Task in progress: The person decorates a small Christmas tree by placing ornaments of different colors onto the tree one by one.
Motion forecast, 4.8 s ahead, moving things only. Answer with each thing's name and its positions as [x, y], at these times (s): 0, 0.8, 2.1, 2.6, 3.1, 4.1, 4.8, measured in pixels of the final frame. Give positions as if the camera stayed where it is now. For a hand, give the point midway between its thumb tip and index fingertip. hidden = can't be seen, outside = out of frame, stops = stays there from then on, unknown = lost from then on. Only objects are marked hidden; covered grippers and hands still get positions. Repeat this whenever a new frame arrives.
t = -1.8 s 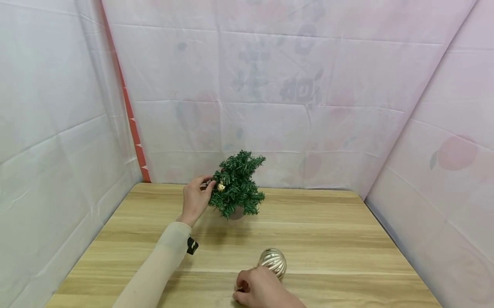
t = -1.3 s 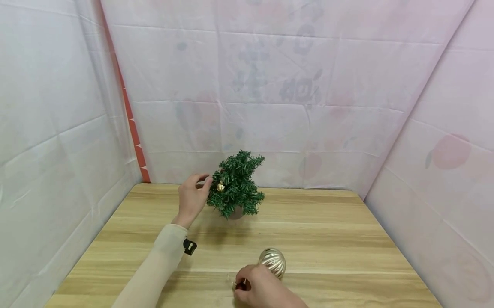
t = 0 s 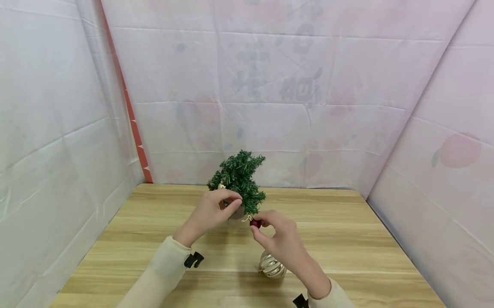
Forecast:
small red bauble: [255, 223] [259, 212] [254, 221] [251, 220] [251, 221] [248, 217] [254, 206]
left hand: [245, 203] [252, 213] [252, 205] [256, 207] [258, 208] [258, 207] [257, 193]
right hand: [257, 227] [260, 216] [257, 224] [257, 223] [257, 213] [256, 210] [261, 194]

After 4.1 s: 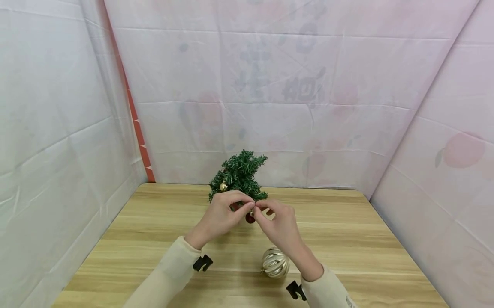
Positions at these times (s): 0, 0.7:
small red bauble: [250, 217] [255, 206]
left hand: [259, 207] [259, 193]
right hand: [258, 210] [263, 194]

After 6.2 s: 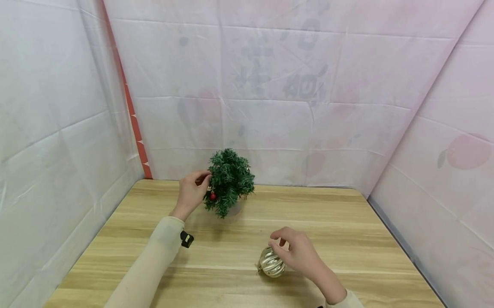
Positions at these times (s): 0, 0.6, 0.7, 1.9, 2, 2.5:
large ribbed gold bauble: [272, 262] [272, 261] [272, 261] [274, 257] [274, 254] [275, 240]
right hand: [274, 245] [272, 260] [272, 261] [273, 259] [274, 257] [277, 241]

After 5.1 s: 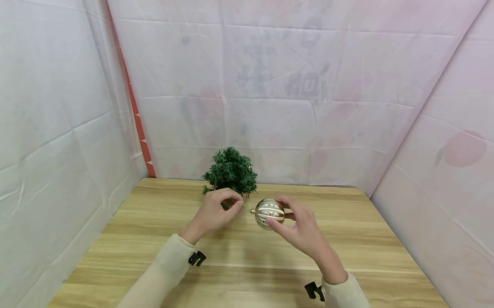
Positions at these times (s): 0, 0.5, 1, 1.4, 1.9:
large ribbed gold bauble: [269, 214] [268, 216] [249, 223] [244, 213] [252, 209]
left hand: [248, 205] [253, 202] [256, 203] [258, 197] [256, 191]
right hand: [275, 213] [275, 214] [266, 213] [258, 201] [255, 194]

